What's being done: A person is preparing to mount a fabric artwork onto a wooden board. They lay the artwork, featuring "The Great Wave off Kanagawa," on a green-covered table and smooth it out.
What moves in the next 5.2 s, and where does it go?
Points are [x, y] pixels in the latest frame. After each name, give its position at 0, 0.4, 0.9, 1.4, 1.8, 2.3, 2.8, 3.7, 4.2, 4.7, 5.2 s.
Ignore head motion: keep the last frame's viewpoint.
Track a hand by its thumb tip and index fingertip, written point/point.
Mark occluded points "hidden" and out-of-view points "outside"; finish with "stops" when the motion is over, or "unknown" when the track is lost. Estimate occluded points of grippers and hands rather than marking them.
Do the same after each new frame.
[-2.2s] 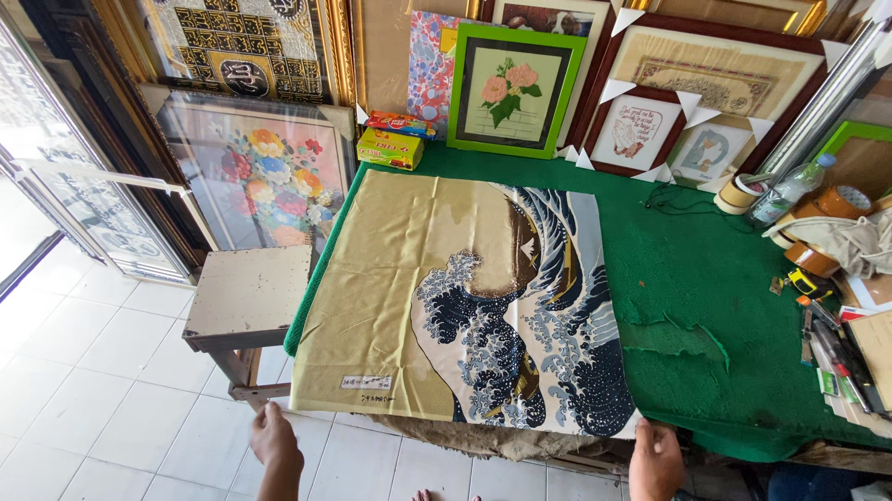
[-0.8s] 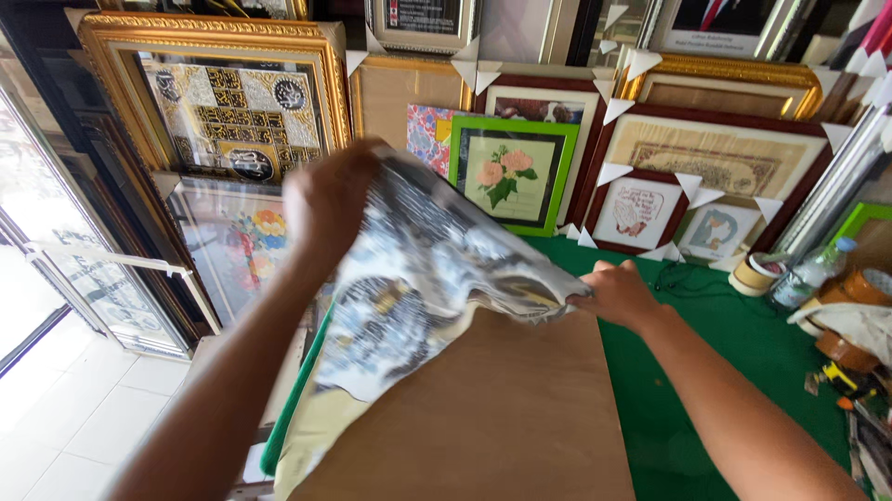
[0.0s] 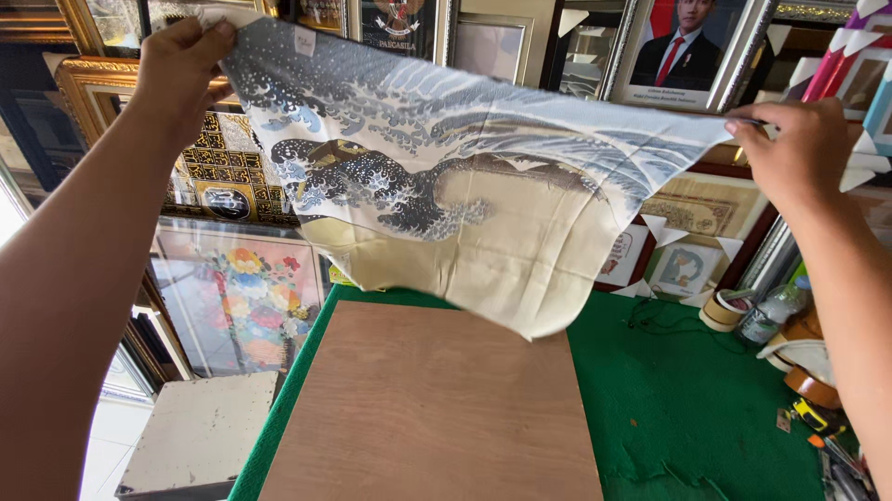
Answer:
Great Wave printed fabric: [467, 188] [462, 280] [445, 381] [443, 415] [445, 423] [442, 421] [441, 422] [440, 437] stops
left hand: [231, 29]/[238, 34] [181, 253]/[196, 239] [233, 493]/[244, 478] outside outside outside outside outside outside outside outside
right hand: [731, 121]/[740, 109] [738, 319]/[731, 311] outside outside outside outside outside outside outside outside outside

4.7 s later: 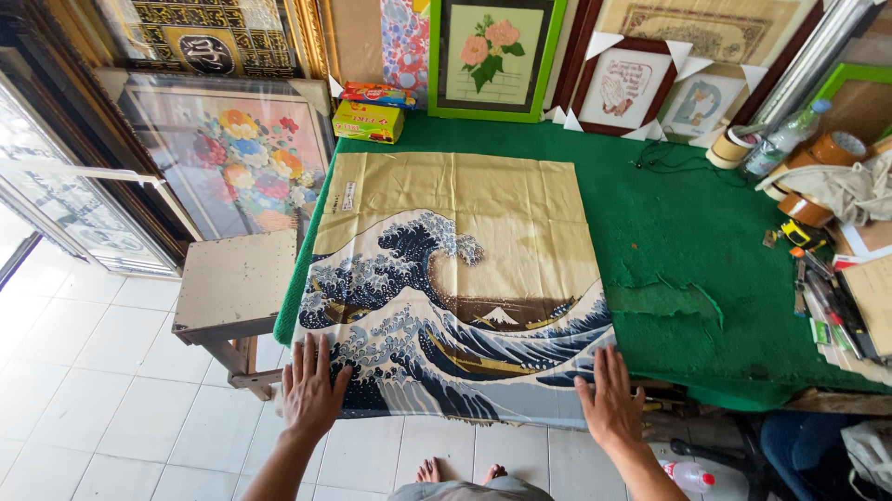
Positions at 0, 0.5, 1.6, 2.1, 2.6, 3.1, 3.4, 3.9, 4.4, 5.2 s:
left hand: [349, 366]/[322, 333] [301, 368]/[293, 362] [286, 376]/[288, 380] [289, 396]/[292, 396] [345, 332]/[314, 300] [350, 293]/[331, 275] [355, 236]/[333, 213] [361, 225]/[337, 201] [362, 218]/[340, 196] [379, 192]/[360, 174]
right hand: [578, 378]/[599, 348] [612, 385]/[622, 377] [624, 378]/[619, 381] [632, 395]/[632, 401] [549, 343]/[563, 313] [560, 292]/[582, 276] [559, 234]/[583, 218] [546, 221]/[568, 200] [548, 199]/[566, 185] [539, 179]/[554, 166]

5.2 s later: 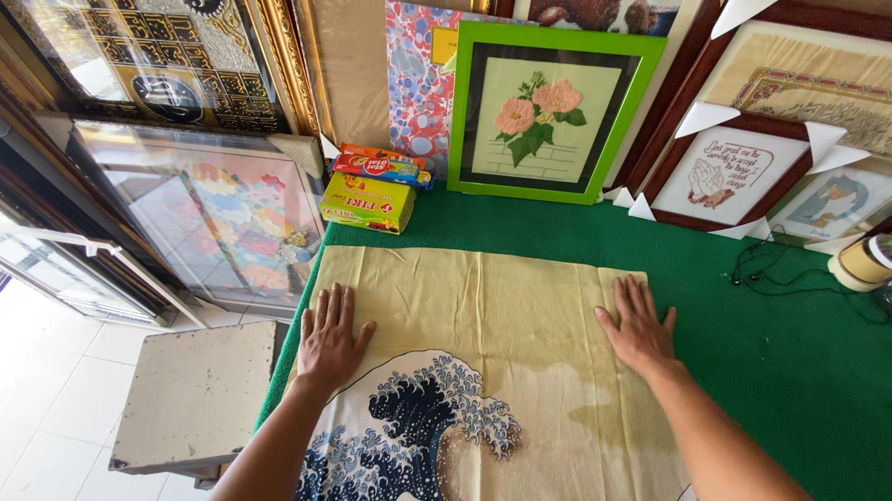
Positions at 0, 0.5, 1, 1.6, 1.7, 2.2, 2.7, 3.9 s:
Great Wave printed fabric: [484, 417] [484, 417] [484, 417] [484, 417] [484, 417] [484, 417] [474, 426] [475, 438]
left hand: [374, 323]/[350, 291] [433, 287]/[421, 261] [364, 323]/[341, 292] outside/[320, 460] outside/[298, 497] outside outside outside
right hand: [597, 306]/[617, 281] [522, 309]/[527, 276] [609, 346]/[627, 315] outside/[579, 465] outside outside outside outside

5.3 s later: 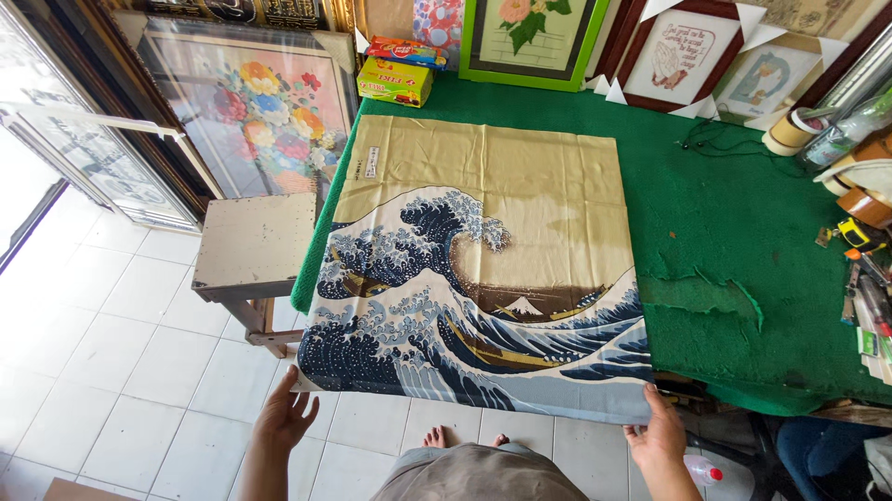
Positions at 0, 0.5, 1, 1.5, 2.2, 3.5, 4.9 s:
left hand: [296, 366]/[296, 369] [280, 357]/[290, 363] [305, 369]/[299, 372] [370, 274]/[347, 237] [457, 201]/[450, 180] [461, 203]/[455, 177] [476, 209]/[466, 172]
right hand: [649, 383]/[653, 385] [654, 386]/[658, 390] [652, 389]/[654, 394] [594, 280]/[604, 265] [615, 206]/[619, 209] [612, 190]/[621, 181] [614, 166]/[629, 163]

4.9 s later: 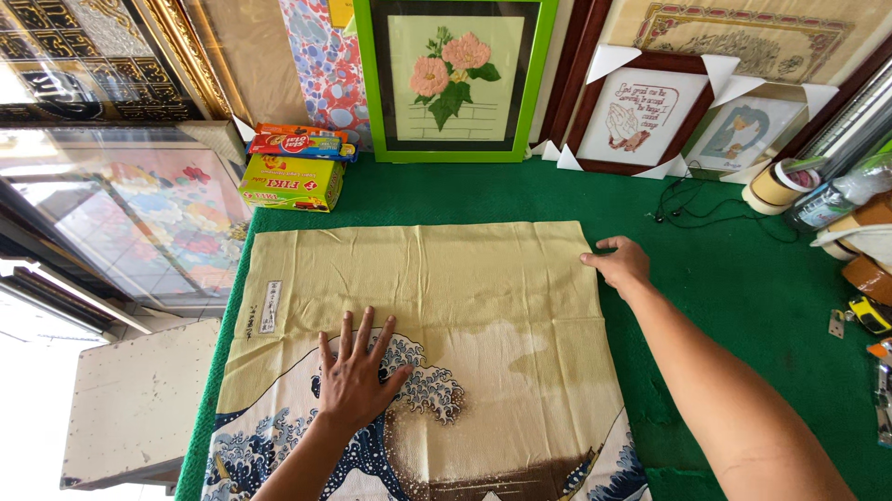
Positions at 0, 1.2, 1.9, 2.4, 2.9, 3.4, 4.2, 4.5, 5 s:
Great Wave printed fabric: [422, 406] [438, 384] [438, 384] [438, 384] [438, 384] [442, 414] [434, 390] [438, 386] [441, 386]
left hand: [413, 367]/[393, 316] [305, 309]/[283, 277] [277, 371]/[240, 331] [271, 461]/[230, 421] outside outside outside outside outside
right hand: [580, 256]/[597, 249] [405, 275]/[414, 233] [246, 290]/[257, 253] [212, 329]/[232, 275] [378, 454]/[388, 397] outside/[589, 494] outside outside outside

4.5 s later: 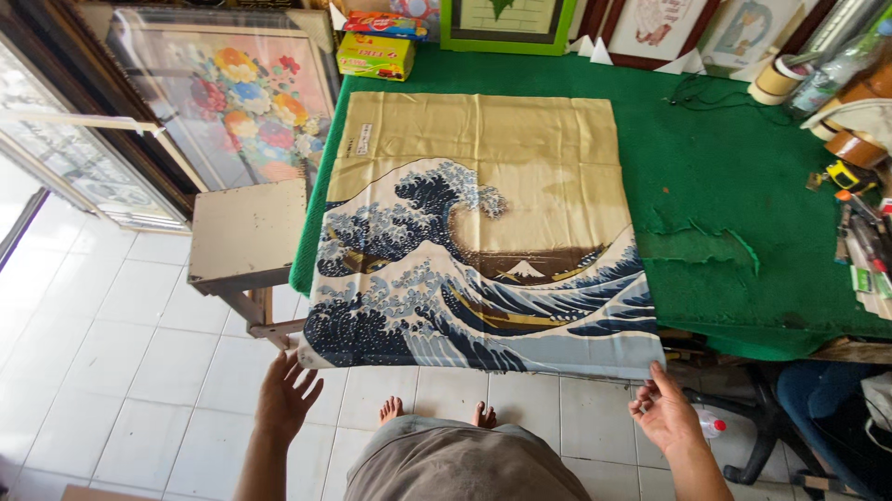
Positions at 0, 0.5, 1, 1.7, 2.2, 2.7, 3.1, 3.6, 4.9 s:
left hand: [285, 355]/[300, 349] [304, 351]/[302, 354] [294, 346]/[301, 343] [309, 334]/[302, 338] [308, 316]/[309, 322] [312, 312]/[309, 320] [311, 313]/[309, 320] [312, 314]/[309, 322] [403, 247]/[385, 209]
right hand: [653, 361]/[657, 375] [656, 368]/[661, 378] [674, 368]/[661, 379] [653, 338]/[658, 343] [646, 288]/[649, 283] [623, 247]/[629, 251] [621, 244]/[634, 242] [626, 219]/[634, 226] [590, 172]/[623, 166]

